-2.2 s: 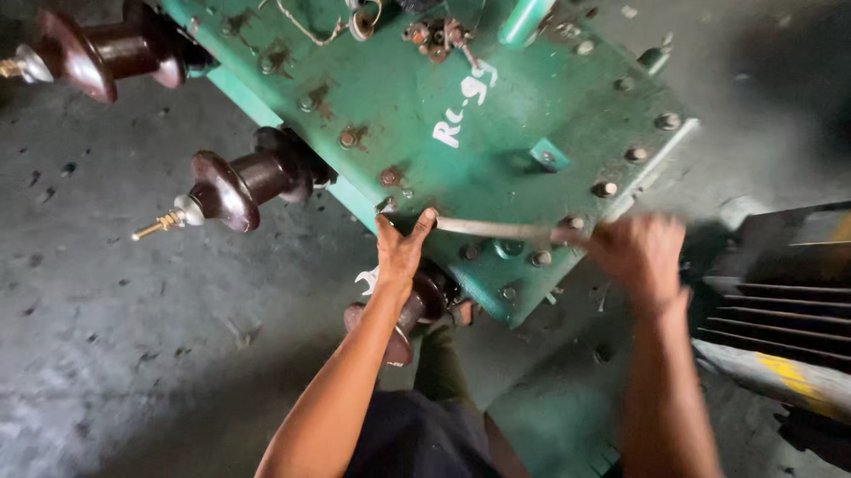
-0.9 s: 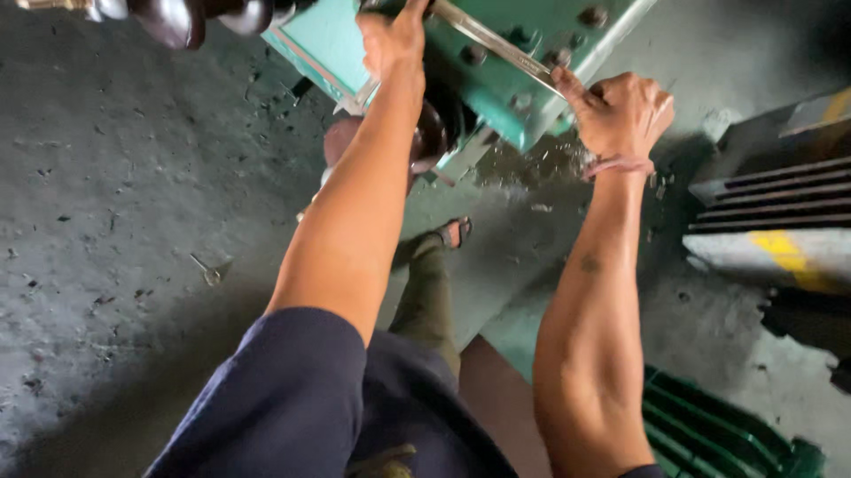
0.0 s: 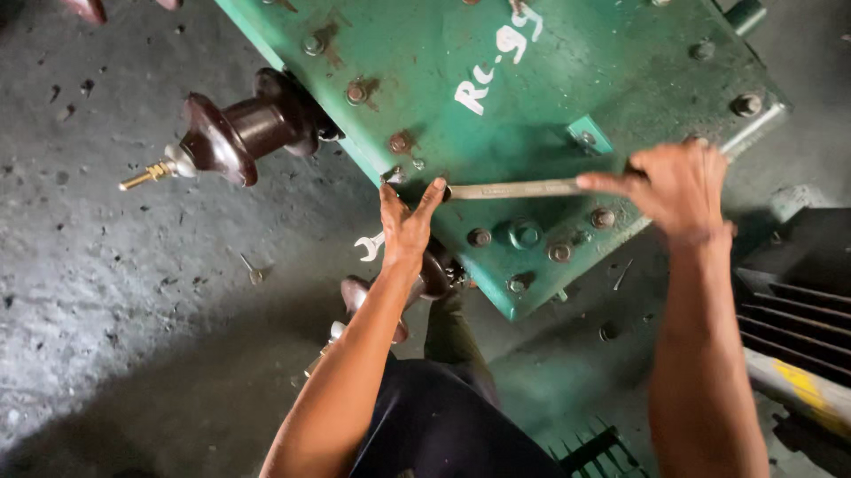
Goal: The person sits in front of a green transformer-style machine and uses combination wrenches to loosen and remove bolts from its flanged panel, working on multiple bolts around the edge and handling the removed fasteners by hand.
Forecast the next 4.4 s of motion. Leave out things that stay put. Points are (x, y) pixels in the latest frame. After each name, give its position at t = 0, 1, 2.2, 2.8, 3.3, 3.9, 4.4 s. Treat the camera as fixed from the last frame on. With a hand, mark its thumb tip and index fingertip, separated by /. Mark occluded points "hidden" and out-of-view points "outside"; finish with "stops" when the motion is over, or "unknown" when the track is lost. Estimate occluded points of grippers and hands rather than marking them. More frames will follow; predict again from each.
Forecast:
long double ring wrench: (565, 187) (566, 192) (553, 216) (582, 289) (600, 275) (593, 238) (608, 228)
open-ended wrench: (391, 228) (393, 210) (361, 216) (488, 310) (494, 259) (471, 253) (466, 239)
left hand: (441, 181)/(404, 172) (451, 147)/(401, 141) (407, 205)/(391, 198) (489, 272)/(503, 274) (469, 208)/(479, 199) (456, 210)/(460, 202) (445, 200)/(455, 197)
right hand: (583, 189)/(648, 190) (586, 199)/(628, 208) (539, 229)/(585, 243) (581, 304)/(572, 330) (614, 281)/(617, 312) (611, 251)/(620, 275) (621, 240)/(638, 266)

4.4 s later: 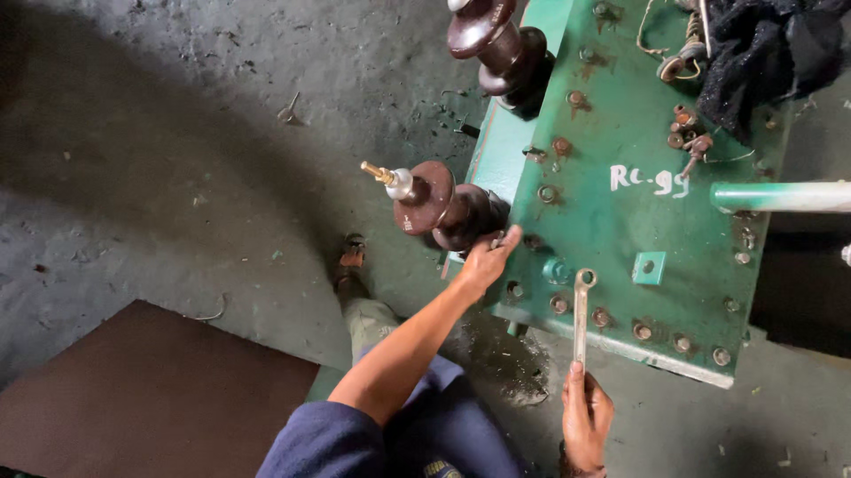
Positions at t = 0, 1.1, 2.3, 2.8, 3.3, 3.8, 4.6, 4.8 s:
long double ring wrench: (580, 353) (559, 387) (445, 302) (524, 368) (511, 358) (500, 344) (473, 315) (542, 335)
open-ended wrench: (487, 266) (452, 280) (458, 288) (466, 302) (466, 302) (454, 304) (446, 289) (451, 291)
left hand: (514, 228)/(510, 239) (483, 257)/(497, 243) (501, 240)/(507, 248) (518, 245)/(511, 271) (518, 244)/(511, 269) (526, 273)/(517, 270) (518, 255)/(503, 266) (524, 257)/(511, 266)
right hand: (580, 368)/(568, 395) (545, 388)/(550, 420) (419, 298)/(433, 323) (518, 377)/(508, 407) (500, 359)/(476, 370) (502, 343)/(500, 348) (496, 309)/(473, 337) (523, 322)/(522, 364)

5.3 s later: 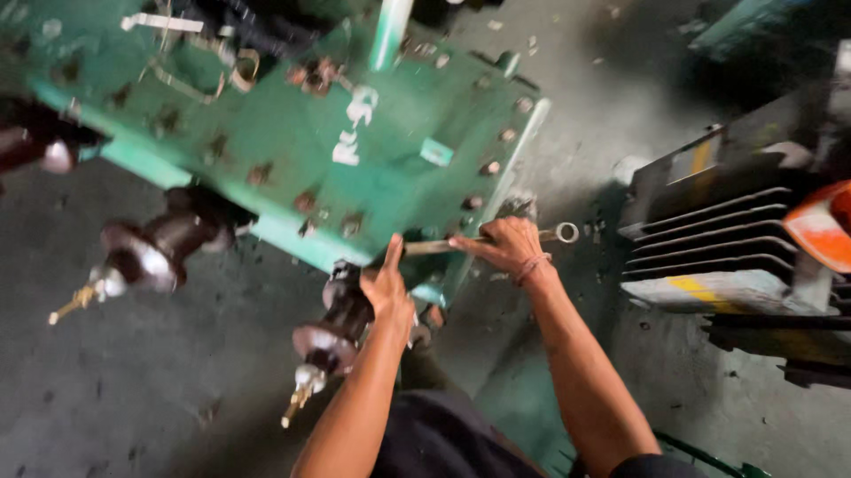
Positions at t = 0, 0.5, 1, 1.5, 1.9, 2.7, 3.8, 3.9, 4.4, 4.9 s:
long double ring wrench: (476, 243) (473, 227) (473, 277) (476, 254) (473, 284) (474, 236) (478, 290) (480, 289) (478, 269) (479, 224)
left hand: (394, 238)/(385, 243) (397, 238)/(381, 243) (394, 244)/(380, 253) (397, 232)/(387, 230) (398, 243)/(385, 253) (390, 234)/(378, 237) (394, 262)/(392, 268) (391, 264)/(392, 273) (389, 261)/(384, 266) (391, 217)/(393, 225)
right hand: (454, 259)/(482, 264) (447, 236)/(486, 233) (450, 270)/(482, 284) (458, 273)/(482, 270) (465, 284)/(487, 291) (459, 251)/(493, 238) (456, 285)/(485, 297) (452, 286)/(480, 298) (455, 274)/(484, 265) (470, 238)/(503, 235)

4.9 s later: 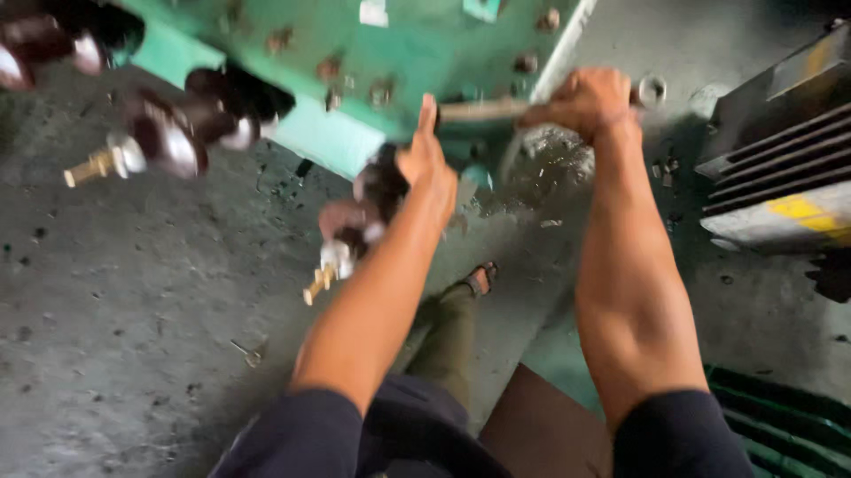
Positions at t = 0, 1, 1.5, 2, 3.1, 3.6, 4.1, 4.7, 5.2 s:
long double ring wrench: (535, 108) (535, 132) (509, 195) (530, 139) (526, 135) (491, 185) (552, 261) (489, 230) (628, 241)
open-ended wrench: hidden hidden hidden (443, 216) (437, 222) (441, 217) (444, 212) (456, 215) (584, 213)
left hand: (430, 99)/(432, 121) (428, 121)/(420, 138) (425, 123)/(431, 145) (427, 134)/(417, 147) (419, 150)/(409, 169) (414, 118)/(421, 145) (421, 156)/(421, 155) (413, 208)/(419, 186) (438, 174)/(450, 166)
right hand: (523, 124)/(563, 122) (515, 130)/(559, 140) (504, 189)/(532, 217) (509, 143)/(559, 145) (496, 139)/(543, 131) (459, 150)/(493, 179) (526, 261)/(541, 289) (473, 261)/(483, 264) (615, 266)/(620, 265)

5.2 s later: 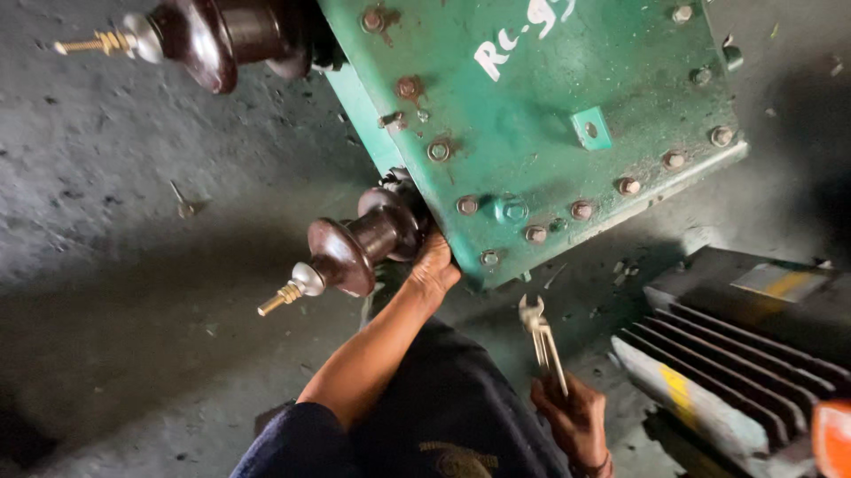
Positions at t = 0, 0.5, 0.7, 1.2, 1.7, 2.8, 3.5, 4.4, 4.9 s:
long double ring wrench: (558, 376) (563, 332) (564, 308) (591, 211) (523, 287) (601, 158) (553, 179) (509, 307) (503, 284)
open-ended wrench: (543, 356) (538, 306) (532, 275) (558, 157) (558, 157) (558, 157) (565, 165) (440, 270) (438, 264)
left hand: (457, 208)/(472, 203) (460, 205)/(469, 200) (462, 209)/(473, 204) (472, 205)/(483, 201) (485, 215)/(495, 212) (474, 199)/(489, 194) (426, 203)/(445, 196) (456, 252)/(458, 237) (456, 240)/(454, 219)
right hand: (535, 387)/(539, 388) (535, 340)/(548, 350) (530, 309)/(559, 333) (585, 221)/(588, 231) (526, 297)/(516, 316) (580, 171)/(617, 156) (547, 195)/(566, 203) (515, 318)/(507, 342) (505, 291)/(497, 313)

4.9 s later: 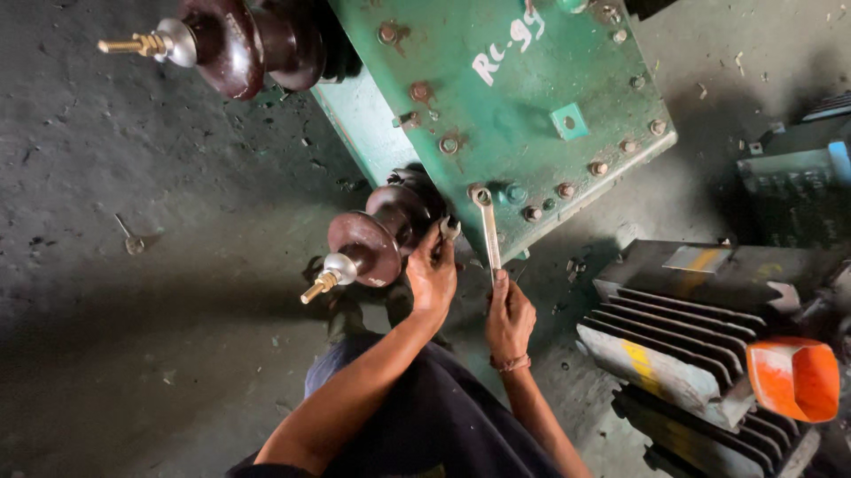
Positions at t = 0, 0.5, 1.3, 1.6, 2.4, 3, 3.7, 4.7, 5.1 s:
long double ring wrench: (496, 270) (502, 271) (541, 229) (545, 162) (556, 195) (555, 199) (533, 242) (565, 114) (505, 281)
open-ended wrench: (444, 252) (454, 265) (459, 259) (457, 253) (463, 257) (450, 258) (447, 258) (451, 256) (463, 264)
left hand: (450, 235)/(445, 217) (459, 223)/(457, 202) (471, 186)/(448, 180) (458, 186)/(437, 180) (463, 186)/(439, 176) (465, 191)/(448, 180) (459, 194)/(445, 183) (449, 199)/(450, 194) (432, 217)/(449, 207)
right hand: (501, 274)/(492, 298) (507, 267)/(501, 295) (534, 229)/(556, 252) (529, 174)/(568, 171) (546, 210)/(585, 222) (541, 213)/(573, 227) (523, 238)/(546, 259) (545, 139)/(581, 118) (515, 281)/(516, 305)

